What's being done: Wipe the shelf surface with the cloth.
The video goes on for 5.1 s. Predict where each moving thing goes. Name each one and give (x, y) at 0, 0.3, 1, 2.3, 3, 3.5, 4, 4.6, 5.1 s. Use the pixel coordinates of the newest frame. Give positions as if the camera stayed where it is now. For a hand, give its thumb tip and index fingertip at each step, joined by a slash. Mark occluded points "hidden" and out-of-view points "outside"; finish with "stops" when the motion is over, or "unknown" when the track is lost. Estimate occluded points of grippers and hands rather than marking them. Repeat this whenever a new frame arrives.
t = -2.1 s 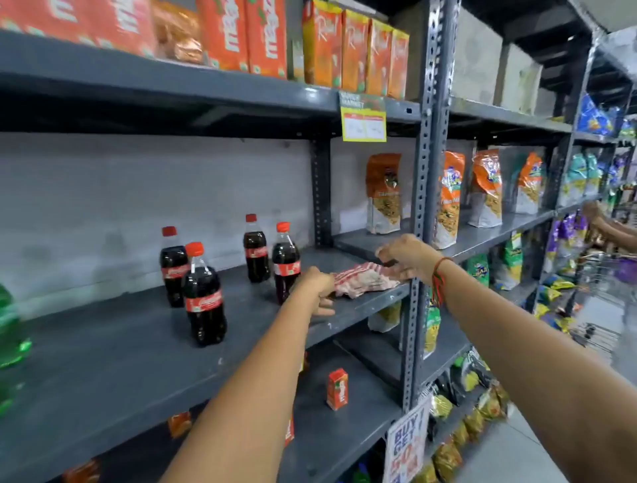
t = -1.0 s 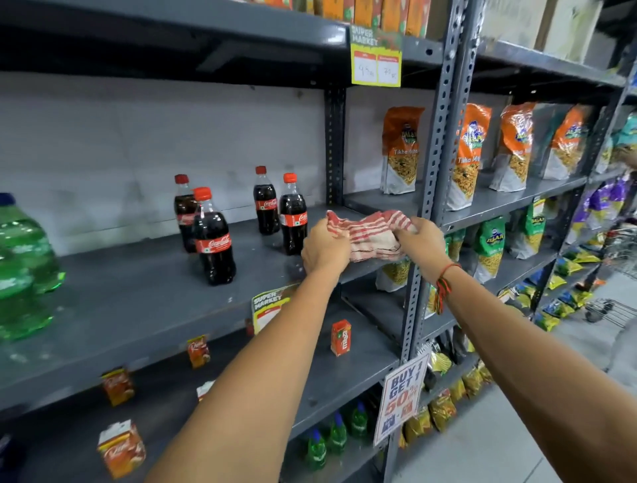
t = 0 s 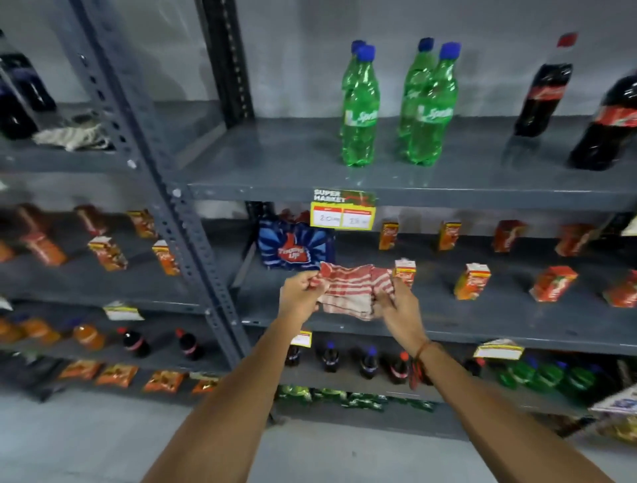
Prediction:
red and white striped cloth: (351, 290) (324, 294) (308, 296) (342, 304) (330, 308) (411, 331) (414, 328) (498, 336) (516, 334)
left hand: (326, 283)/(325, 278) (301, 290)/(298, 283) (274, 286)/(272, 268) (271, 289)/(267, 273) (283, 293)/(277, 276) (337, 303)/(331, 285) (365, 309)/(356, 290) (411, 321)/(399, 300) (446, 324)/(435, 303)
right hand: (381, 292)/(381, 295) (347, 292)/(349, 293) (305, 299)/(306, 277) (321, 301)/(324, 281) (311, 315)/(304, 290) (393, 332)/(388, 302) (396, 342)/(388, 310) (473, 321)/(464, 305) (496, 333)/(487, 306)

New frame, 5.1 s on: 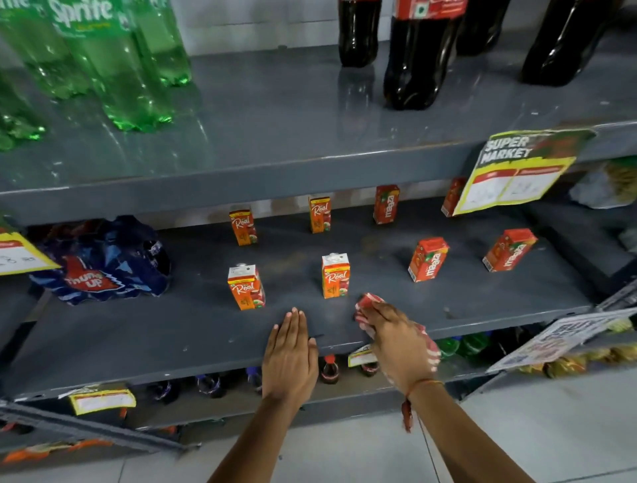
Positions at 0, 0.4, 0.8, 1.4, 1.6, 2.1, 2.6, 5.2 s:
red and white striped cloth: (396, 332) (491, 325) (456, 320) (634, 348) outside (566, 286) (507, 222) (438, 229)
left hand: (310, 338)/(299, 311) (357, 329)/(342, 306) (392, 316)/(378, 292) (405, 303)/(386, 279) (407, 298)/(387, 275) (407, 290)/(390, 269) (412, 296)/(390, 274) (413, 288)/(392, 265)
right hand: (374, 334)/(363, 301) (468, 315)/(454, 292) (438, 333)/(417, 300) (587, 319)/(577, 317) (624, 326)/(602, 324) (572, 263)/(562, 242) (490, 211)/(484, 201) (423, 219)/(425, 224)

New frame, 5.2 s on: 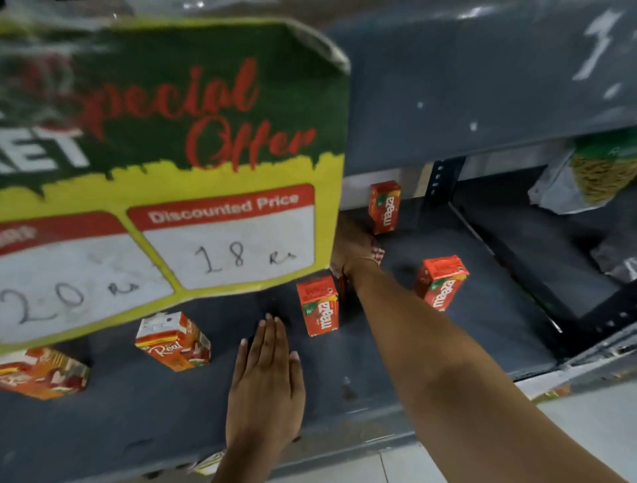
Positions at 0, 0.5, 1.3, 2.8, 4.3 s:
red and white striped cloth: (358, 253) (369, 290) outside (265, 274) outside
left hand: (289, 356)/(274, 316) (290, 358)/(273, 318) (294, 383)/(280, 338) (136, 404)/(132, 357) outside
right hand: (336, 241)/(342, 246) (344, 280)/(338, 253) outside/(331, 480) (246, 280)/(237, 240) outside

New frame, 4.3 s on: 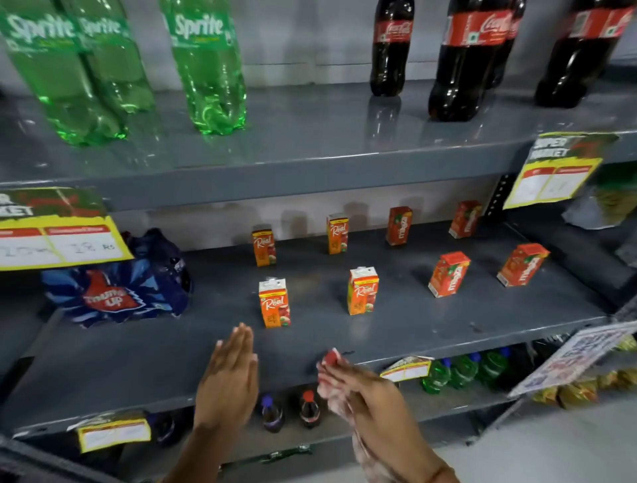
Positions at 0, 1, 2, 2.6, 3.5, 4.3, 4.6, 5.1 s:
red and white striped cloth: (353, 413) (305, 269) (328, 369) (215, 400) (227, 281) (212, 405) (197, 387) (171, 358)
left hand: (252, 356)/(245, 327) (221, 334)/(214, 312) (219, 336)/(209, 311) (147, 361)/(142, 333) (127, 354)/(121, 328) (131, 355)/(119, 331) stops
right hand: (339, 380)/(329, 360) (291, 262)/(293, 263) (304, 363)/(294, 332) (203, 366)/(193, 332) (213, 275)/(219, 273) (185, 411)/(160, 382) unknown

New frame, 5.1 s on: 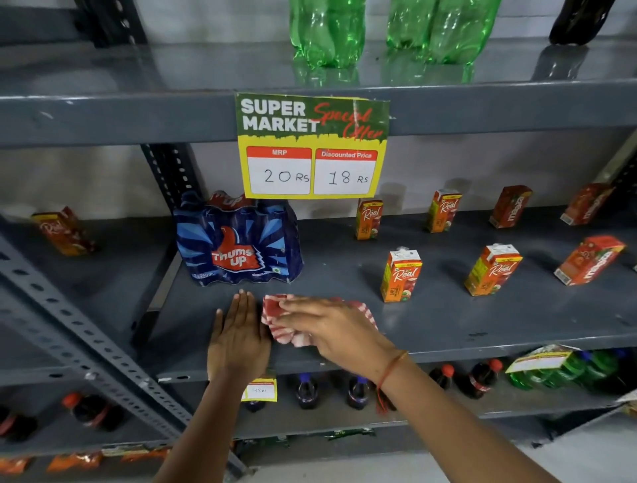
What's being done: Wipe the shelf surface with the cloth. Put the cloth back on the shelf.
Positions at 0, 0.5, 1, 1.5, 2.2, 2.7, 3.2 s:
red and white striped cloth: (314, 320) (303, 329) (320, 331) (337, 334) outside outside outside
left hand: (262, 319)/(246, 291) (250, 309)/(240, 293) (280, 315)/(272, 337) (297, 325)/(294, 332) outside outside outside
right hand: (310, 333)/(275, 317) (313, 321)/(298, 295) (359, 310)/(362, 326) (381, 332)/(380, 339) outside outside outside

